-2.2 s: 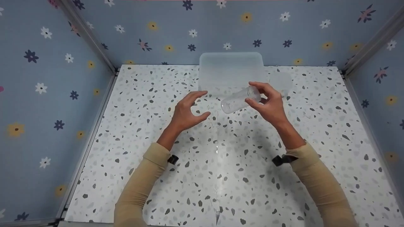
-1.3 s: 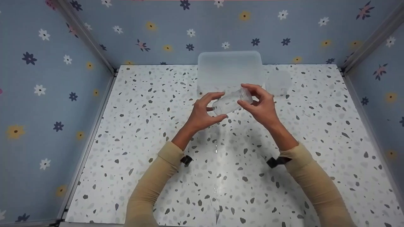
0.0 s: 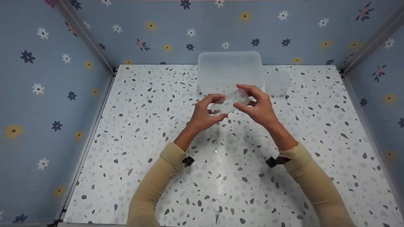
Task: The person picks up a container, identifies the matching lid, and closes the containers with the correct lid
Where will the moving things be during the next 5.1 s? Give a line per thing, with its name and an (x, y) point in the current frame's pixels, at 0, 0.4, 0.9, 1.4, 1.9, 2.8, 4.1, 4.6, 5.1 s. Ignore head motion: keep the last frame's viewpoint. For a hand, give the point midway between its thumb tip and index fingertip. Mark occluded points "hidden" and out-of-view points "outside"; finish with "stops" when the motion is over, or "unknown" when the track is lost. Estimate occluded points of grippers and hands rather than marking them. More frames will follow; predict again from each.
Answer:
right hand: (231, 92) (232, 92) (237, 91) (233, 98) (233, 99) (232, 98) (233, 102) (235, 98) (232, 104)

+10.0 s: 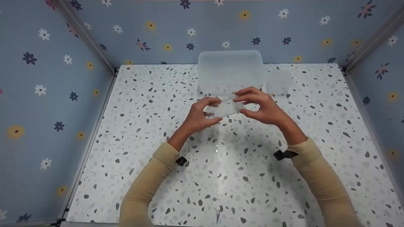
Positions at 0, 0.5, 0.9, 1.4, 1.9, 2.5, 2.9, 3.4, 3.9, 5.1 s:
small clear plastic jar with screw lid: (224, 107) (224, 107) (224, 107) (223, 107) (224, 107) (224, 108) (225, 107) (224, 107) (226, 103) (256, 77)
left hand: (217, 107) (218, 107) (217, 106) (217, 107) (217, 106) (218, 107) (218, 106) (218, 105) (217, 103) (201, 104)
right hand: (232, 104) (232, 99) (233, 103) (232, 100) (233, 102) (232, 102) (232, 101) (232, 101) (234, 98) (262, 72)

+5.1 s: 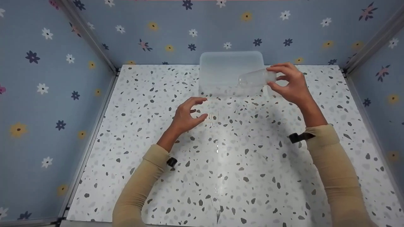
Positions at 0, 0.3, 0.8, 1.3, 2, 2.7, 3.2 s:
small clear plastic jar with screw lid: (257, 78) (268, 66) (278, 56) (281, 54) (276, 61) (273, 66) (271, 69)
right hand: (264, 73) (271, 61) (279, 50) (280, 47) (273, 54) (269, 59) (267, 63)

